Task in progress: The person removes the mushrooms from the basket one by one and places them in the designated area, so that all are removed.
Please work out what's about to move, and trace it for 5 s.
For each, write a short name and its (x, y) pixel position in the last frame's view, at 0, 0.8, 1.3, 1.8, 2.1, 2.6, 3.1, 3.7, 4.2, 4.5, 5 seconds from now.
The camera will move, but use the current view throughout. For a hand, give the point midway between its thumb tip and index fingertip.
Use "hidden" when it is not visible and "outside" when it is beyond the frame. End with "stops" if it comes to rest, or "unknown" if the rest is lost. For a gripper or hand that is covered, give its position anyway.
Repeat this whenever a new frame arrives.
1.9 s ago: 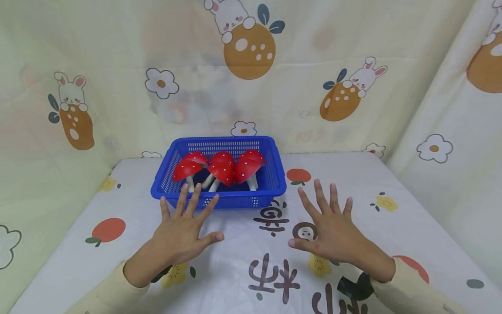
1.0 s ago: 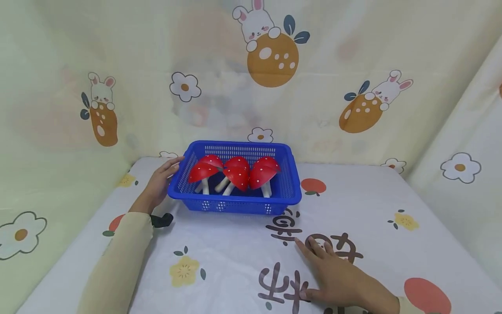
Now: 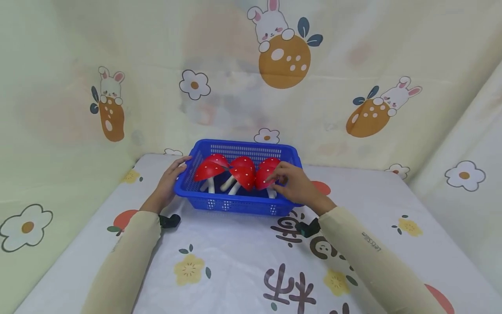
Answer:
red-capped toy mushroom: (267, 175) (265, 174) (267, 171) (300, 149) (315, 159) (310, 171) (310, 174) stops
red-capped toy mushroom: (242, 179) (242, 179) (242, 179) (242, 179) (242, 179) (242, 179) (242, 179) (242, 179) (251, 186) (249, 182) (248, 178)
right hand: (277, 184) (274, 179) (282, 168) (319, 148) (329, 157) (323, 169) (325, 174) (289, 179) (271, 191) (275, 188) (262, 175)

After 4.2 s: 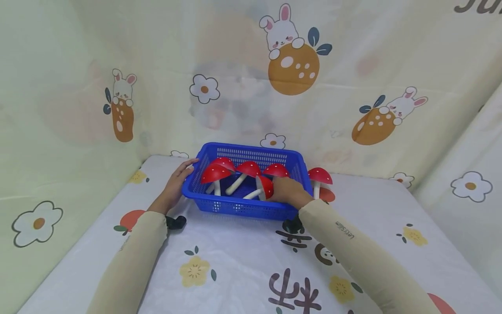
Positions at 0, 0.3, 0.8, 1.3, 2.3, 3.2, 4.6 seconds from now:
red-capped toy mushroom: (262, 188) (262, 185) (259, 181) (264, 186) (268, 172) (343, 158) (347, 185)
right hand: (277, 195) (281, 192) (268, 179) (279, 176) (286, 162) (362, 158) (359, 188)

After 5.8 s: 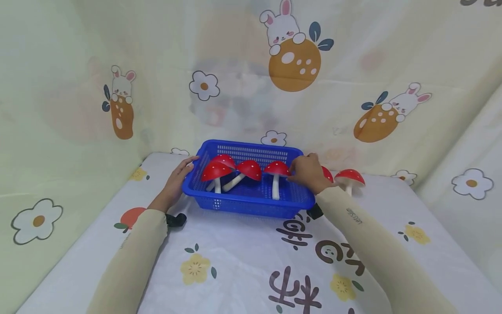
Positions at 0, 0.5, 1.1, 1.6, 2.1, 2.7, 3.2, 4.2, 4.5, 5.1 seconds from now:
red-capped toy mushroom: (277, 174) (276, 175) (274, 175) (276, 174) (270, 187) (270, 180) (283, 162) (369, 161) (387, 177) (380, 185)
right hand: (298, 175) (296, 170) (292, 171) (292, 167) (279, 177) (285, 170) (304, 155) (390, 160) (403, 176) (397, 186)

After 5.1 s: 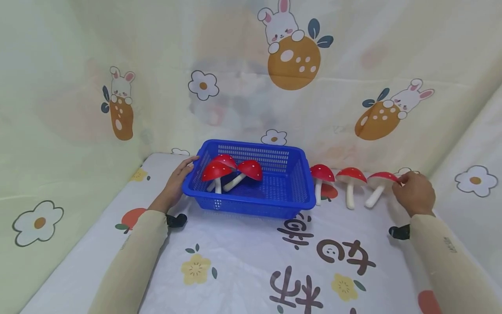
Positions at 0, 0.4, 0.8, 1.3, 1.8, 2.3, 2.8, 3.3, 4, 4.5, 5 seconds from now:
red-capped toy mushroom: (381, 184) (385, 189) (389, 194) stops
red-capped toy mushroom: (217, 175) (217, 175) (217, 175) (217, 175) (217, 175) (216, 174) (218, 171) (239, 160) (309, 167) (332, 197) (321, 212)
right hand: (399, 184) (397, 189) (380, 181) (291, 166) (234, 172) (232, 172) (236, 165) (261, 153) (335, 162) (354, 193) (344, 206)

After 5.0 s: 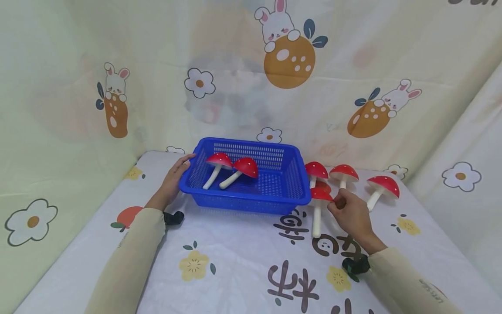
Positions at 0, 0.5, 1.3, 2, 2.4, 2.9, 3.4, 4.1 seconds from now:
right hand: (338, 202) (338, 212) (324, 182) (251, 135) (236, 161) (237, 163) (239, 160) (242, 153)

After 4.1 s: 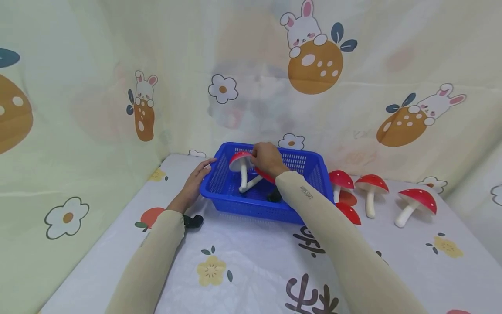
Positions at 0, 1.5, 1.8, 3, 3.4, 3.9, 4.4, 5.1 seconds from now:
red-capped toy mushroom: (242, 165) (331, 184) (375, 194) (379, 231) (384, 228) stops
right hand: (262, 159) (358, 179) (401, 198) (403, 236) (406, 239) (349, 200) (292, 146) (277, 171)

